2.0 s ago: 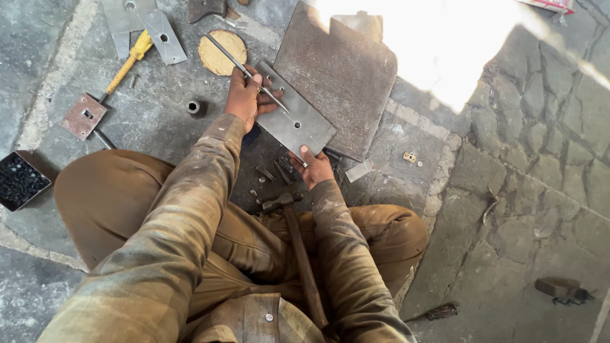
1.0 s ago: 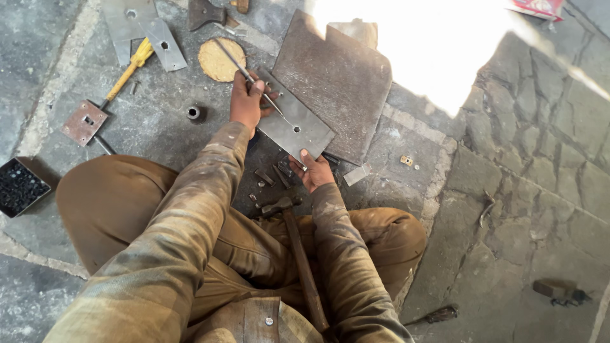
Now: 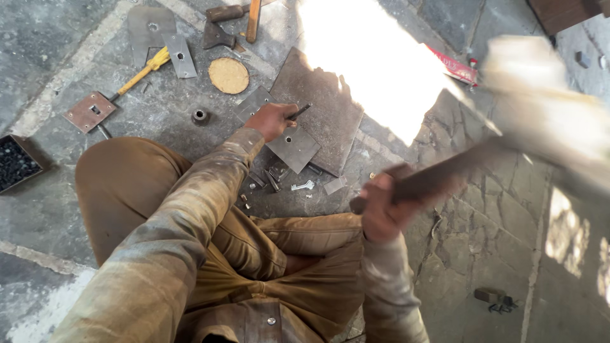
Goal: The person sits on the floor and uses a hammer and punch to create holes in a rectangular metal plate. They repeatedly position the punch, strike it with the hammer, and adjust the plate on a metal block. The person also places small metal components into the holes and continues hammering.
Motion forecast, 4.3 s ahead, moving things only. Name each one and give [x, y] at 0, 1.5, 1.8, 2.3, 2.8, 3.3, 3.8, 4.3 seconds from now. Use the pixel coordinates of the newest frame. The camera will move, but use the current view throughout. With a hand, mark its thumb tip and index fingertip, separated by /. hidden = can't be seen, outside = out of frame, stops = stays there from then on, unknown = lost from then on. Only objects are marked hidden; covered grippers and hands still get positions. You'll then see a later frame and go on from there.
rectangular metal plate with holes: [282, 133] [282, 133] [302, 133] [273, 111] [327, 91] [276, 101] stops
long thin steel punch: [296, 113] [301, 109] [302, 101] [236, 44] [237, 46] [244, 73] [250, 93] [251, 93]
ball-peen hammer with wooden handle: [467, 160] [299, 246] stops
left hand: [293, 122]/[290, 120] [301, 121]/[299, 113] [310, 104]/[308, 95] [252, 52]/[252, 45] [242, 46]/[235, 37] [254, 78]/[251, 71] [258, 94]/[256, 91] [257, 95]/[256, 93]
right hand: [364, 183]/[400, 169] [316, 205]/[323, 189] [302, 174]/[302, 165] [284, 156]/[281, 152] [311, 135]/[313, 132] [273, 146]/[272, 147] [270, 144]/[268, 144] [271, 143]/[268, 144]

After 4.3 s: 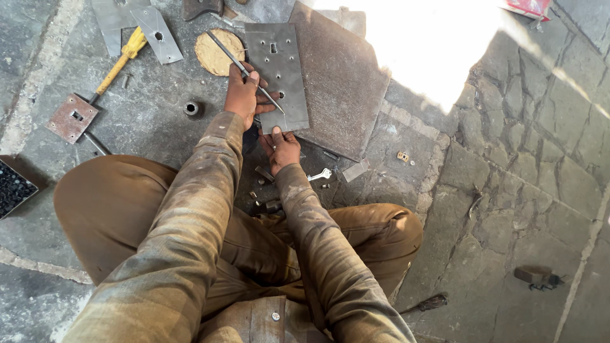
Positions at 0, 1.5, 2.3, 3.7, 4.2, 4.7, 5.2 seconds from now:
rectangular metal plate with holes: [276, 78] [273, 71] [273, 71] [368, 170] [344, 155] [334, 107] [337, 102]
long thin steel punch: [246, 71] [312, 84] [297, 86] [322, 130] [300, 192] stops
ball-peen hammer with wooden handle: [303, 267] [356, 160] [389, 143] [302, 258] [302, 258] [305, 259] [368, 252]
left hand: [254, 73]/[252, 70] [305, 105]/[300, 97] [295, 103]/[290, 96] [315, 171]/[313, 163] [306, 135]/[334, 118] [315, 130]/[321, 100] [280, 179]/[282, 179]
right hand: [276, 128]/[272, 128] [368, 174]/[396, 127] [356, 175]/[386, 119] [373, 200]/[377, 189] [373, 156]/[363, 146] [309, 259]/[309, 236] [355, 267]/[381, 228]

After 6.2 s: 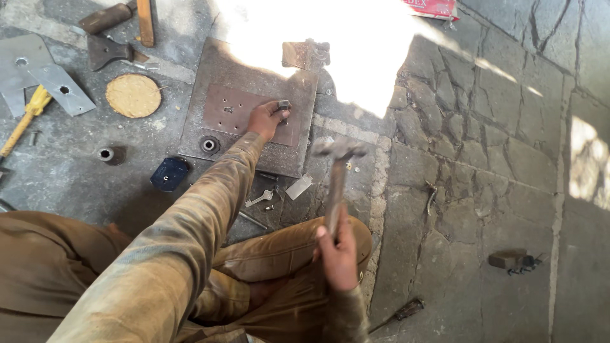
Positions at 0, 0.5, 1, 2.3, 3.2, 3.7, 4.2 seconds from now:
ball-peen hammer with wooden handle: [334, 205] [325, 155] [315, 160] [293, 135] [288, 116] [296, 109] [264, 134]
short steel punch: [282, 106] [288, 114] [259, 100] [223, 86] [234, 94] [241, 96] [248, 105]
left hand: [287, 113]/[288, 106] [290, 120]/[291, 110] [264, 105]/[265, 99] [230, 95]/[229, 86] [235, 101]/[235, 90] [247, 102]/[244, 93] [250, 108]/[250, 97]
right hand: [323, 230]/[342, 201] [309, 176]/[327, 145] [305, 188]/[331, 156] [289, 171]/[319, 133] [279, 142]/[307, 108] [290, 150]/[326, 113] [274, 163]/[281, 127]

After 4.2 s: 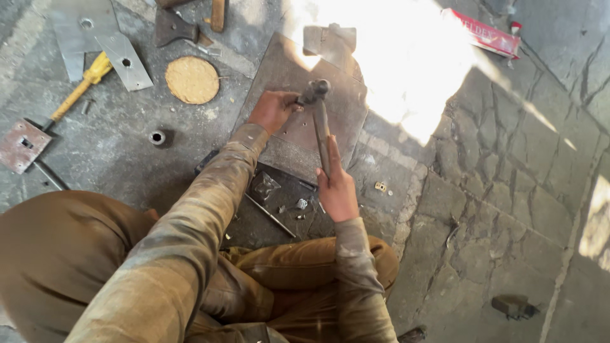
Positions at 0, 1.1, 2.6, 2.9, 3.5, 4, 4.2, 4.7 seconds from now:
ball-peen hammer with wooden handle: [324, 141] [328, 160] [374, 164] [376, 171] [394, 185] [402, 197] [464, 192] [357, 174]
short steel punch: [299, 101] [293, 112] hidden hidden hidden hidden hidden hidden
left hand: [301, 105]/[303, 94] [291, 118]/[295, 108] [262, 160]/[259, 153] [308, 183]/[310, 176] [339, 119]/[339, 108] [342, 117]/[341, 107] [342, 119]/[342, 110] [332, 106]/[334, 97]
right hand: [320, 169]/[337, 135] [319, 191]/[342, 160] [344, 161]/[350, 160] [344, 165]/[354, 163] [357, 181]/[365, 178] [382, 221]/[412, 197] [411, 226]/[463, 207] [346, 193]/[371, 167]

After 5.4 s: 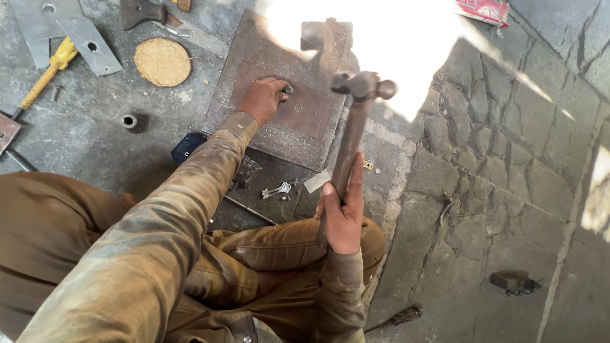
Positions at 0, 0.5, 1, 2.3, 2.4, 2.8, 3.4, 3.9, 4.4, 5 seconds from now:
ball-peen hammer with wooden handle: [347, 152] [309, 154] [307, 138] [328, 115] [296, 123] [316, 160] [312, 145] [304, 156] [328, 129] [360, 145]
short hollow steel punch: [287, 90] [277, 84] [260, 73] [278, 84] [276, 86] [275, 92] [275, 101] [256, 88] [260, 90] [282, 145]
left hand: [286, 95]/[288, 86] [275, 84]/[277, 77] [261, 78]/[261, 69] [275, 89]/[276, 80] [274, 88]/[277, 81] [273, 97]/[276, 88] [271, 107]/[274, 98] [254, 92]/[255, 82] [258, 98]/[259, 88] [281, 132]/[280, 126]
right hand: [329, 189]/[362, 158] [300, 174]/[321, 142] [298, 171]/[323, 135] [303, 150]/[333, 119] [296, 148]/[318, 117] [304, 181]/[332, 148] [292, 172]/[321, 137] [292, 181]/[318, 145] [301, 176]/[339, 144] [319, 151]/[329, 147]

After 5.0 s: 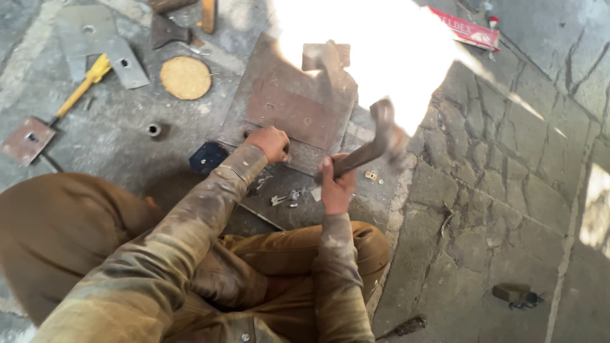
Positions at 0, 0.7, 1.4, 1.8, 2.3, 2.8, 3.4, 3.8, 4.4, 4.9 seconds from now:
rectangular metal plate with holes: [292, 114] [300, 103] [303, 104] [312, 107] [315, 105] [304, 96] [308, 91] [307, 94] [304, 94] [302, 99]
ball-peen hammer with wooden handle: [360, 155] [463, 144] [339, 141] [511, 179] [360, 140] [343, 139] [355, 144] [341, 140] [346, 144] [341, 144]
left hand: [287, 144]/[285, 140] [301, 130]/[297, 91] [301, 134]/[299, 93] [308, 140]/[311, 94] [312, 141]/[316, 94] [298, 134]/[300, 87] [304, 134]/[301, 84] [305, 132]/[290, 80] [299, 131]/[290, 82] [294, 135]/[289, 85]
right hand: [323, 162]/[332, 157] [384, 173]/[422, 159] [330, 163]/[349, 138] [415, 170]/[419, 163] [336, 165]/[363, 146] [332, 168]/[359, 144] [336, 170]/[363, 152] [331, 174]/[359, 150] [330, 174]/[355, 155] [330, 172]/[353, 146]

